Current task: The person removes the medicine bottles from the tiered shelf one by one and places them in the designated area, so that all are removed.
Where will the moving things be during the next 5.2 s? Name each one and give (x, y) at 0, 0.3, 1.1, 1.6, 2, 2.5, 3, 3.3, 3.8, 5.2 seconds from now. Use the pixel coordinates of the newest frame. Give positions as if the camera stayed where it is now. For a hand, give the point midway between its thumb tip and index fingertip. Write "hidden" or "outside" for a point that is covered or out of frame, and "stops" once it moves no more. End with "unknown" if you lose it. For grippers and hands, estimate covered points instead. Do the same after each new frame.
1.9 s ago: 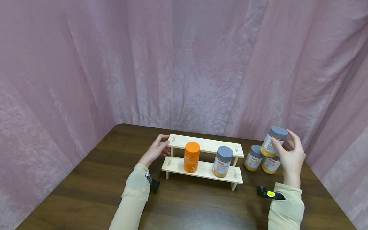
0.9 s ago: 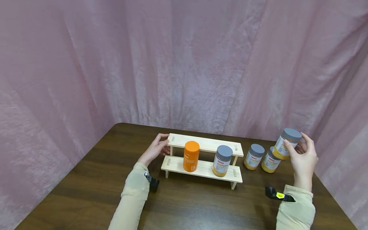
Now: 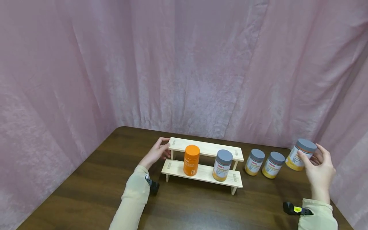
grey-lidded bottle with white and yellow label: (300, 155) (302, 157) (301, 166) (297, 170) (294, 170) stops
right hand: (304, 148) (306, 150) (303, 158) (299, 161) (297, 162) (296, 164) (297, 166) (296, 166) (300, 161) (285, 148)

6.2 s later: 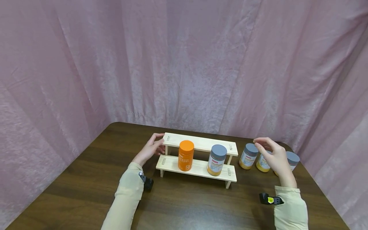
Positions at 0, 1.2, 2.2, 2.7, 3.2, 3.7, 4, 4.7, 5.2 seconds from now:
grey-lidded bottle with white and yellow label: (217, 160) (217, 160) (217, 160) (217, 160) (220, 159) (225, 157) (229, 155) (241, 153) (248, 152)
right hand: (253, 142) (221, 145) (215, 151) (216, 150) (221, 148) (226, 145) (231, 144) (243, 143) (250, 141)

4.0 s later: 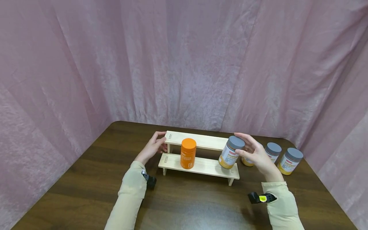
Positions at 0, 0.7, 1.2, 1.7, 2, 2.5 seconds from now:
grey-lidded bottle with white and yellow label: (231, 153) (243, 150) (250, 150) (253, 151) (254, 151) hidden
right hand: (234, 141) (245, 140) (253, 139) stops

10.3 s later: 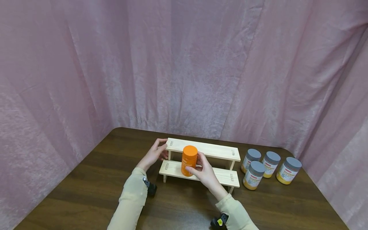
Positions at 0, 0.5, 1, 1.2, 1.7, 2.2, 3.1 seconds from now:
orange bottle: (189, 161) (191, 160) (200, 157) (203, 159) (215, 155) (227, 152) hidden
right hand: (187, 159) (190, 158) (198, 154) (201, 156) (214, 152) (226, 149) unknown

